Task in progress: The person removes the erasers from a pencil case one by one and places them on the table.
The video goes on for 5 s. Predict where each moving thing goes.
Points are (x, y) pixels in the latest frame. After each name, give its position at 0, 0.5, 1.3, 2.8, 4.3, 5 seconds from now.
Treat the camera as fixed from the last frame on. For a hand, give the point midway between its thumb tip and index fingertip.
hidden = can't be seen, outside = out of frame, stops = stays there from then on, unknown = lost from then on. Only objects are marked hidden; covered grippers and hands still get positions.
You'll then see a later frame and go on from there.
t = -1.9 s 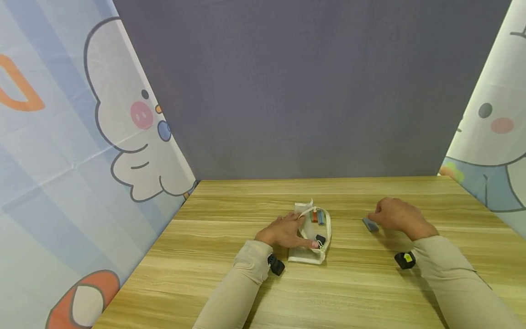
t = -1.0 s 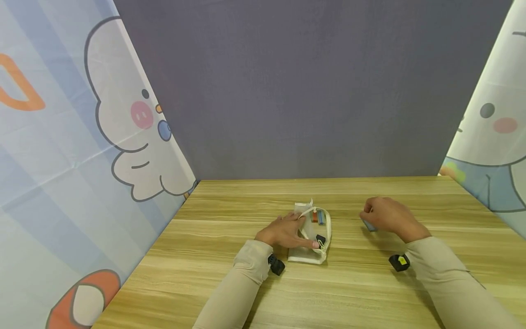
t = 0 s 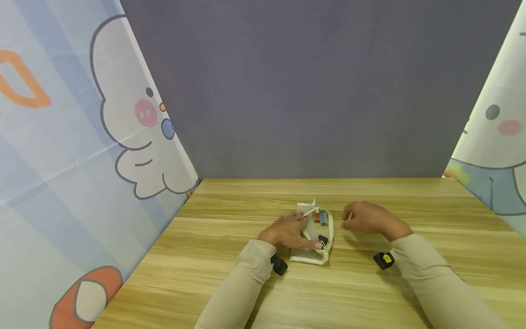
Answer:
right hand: (346, 228) (335, 231) (326, 240) (329, 243) (331, 244) (334, 242)

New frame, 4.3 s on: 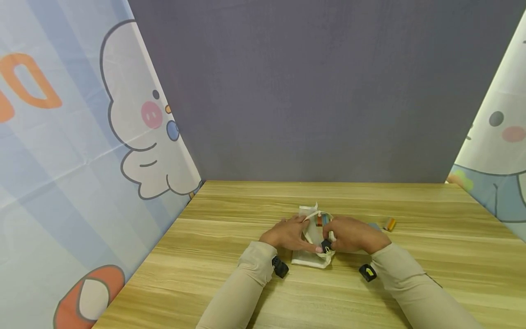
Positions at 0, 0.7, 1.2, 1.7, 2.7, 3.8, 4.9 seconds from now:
black eraser: (326, 245) (327, 244) (327, 244) (328, 244) (329, 237) (340, 231) (353, 219)
right hand: (331, 249) (334, 247) (334, 248) (333, 250) (337, 243) (349, 238) (361, 229)

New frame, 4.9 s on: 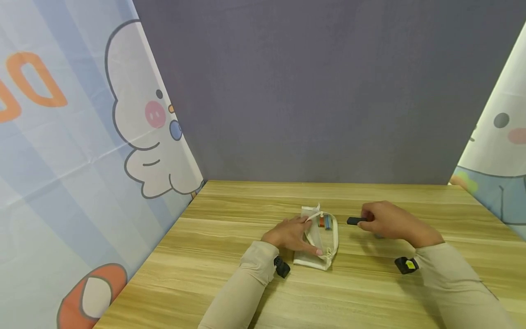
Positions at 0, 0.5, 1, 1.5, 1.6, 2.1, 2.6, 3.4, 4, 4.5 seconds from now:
black eraser: (356, 220) (364, 217) (371, 219) (380, 225) (382, 226) (390, 232) (394, 235) stops
right hand: (364, 230) (373, 226) (380, 228) (390, 232) (392, 232) (400, 236) (407, 239) stops

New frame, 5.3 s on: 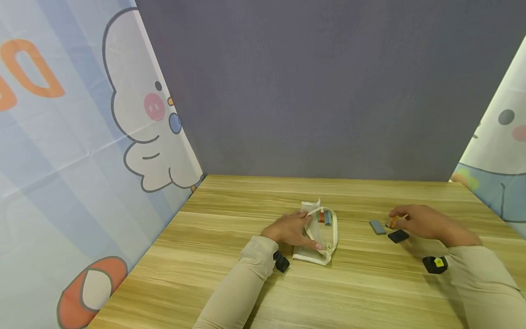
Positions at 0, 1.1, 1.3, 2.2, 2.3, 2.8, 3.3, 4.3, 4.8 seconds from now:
right hand: (396, 224) (372, 224) (367, 224) (345, 223) (343, 223) (334, 225) (331, 225) (332, 226) (340, 227)

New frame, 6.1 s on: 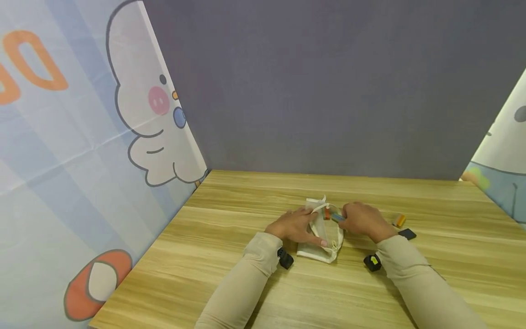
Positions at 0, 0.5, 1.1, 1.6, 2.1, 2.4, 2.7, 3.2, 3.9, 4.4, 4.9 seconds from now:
light blue eraser: (338, 218) (340, 216) (349, 211) (356, 207) (361, 208) (363, 212) (368, 213) (373, 221) (372, 226) (378, 231) (379, 234)
right hand: (347, 228) (348, 225) (358, 220) (364, 217) (368, 216) (371, 221) (376, 224) (383, 230) (383, 234) (391, 240) (392, 242)

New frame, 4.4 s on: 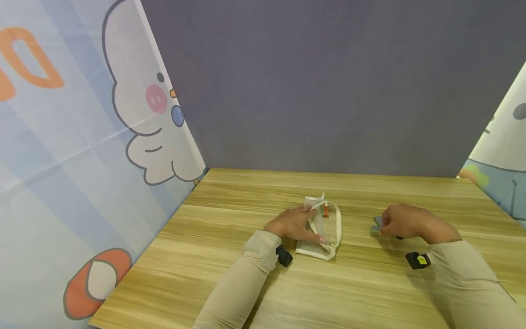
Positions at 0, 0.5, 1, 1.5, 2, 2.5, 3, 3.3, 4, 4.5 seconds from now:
light blue eraser: (376, 229) (378, 232) (379, 234) (383, 242) (383, 242) (383, 242) (383, 242) (383, 242) (383, 242) hidden
right hand: (390, 238) (391, 240) (394, 240) (383, 228) (373, 223) (363, 223) (361, 222) (354, 220) (339, 220) (334, 219)

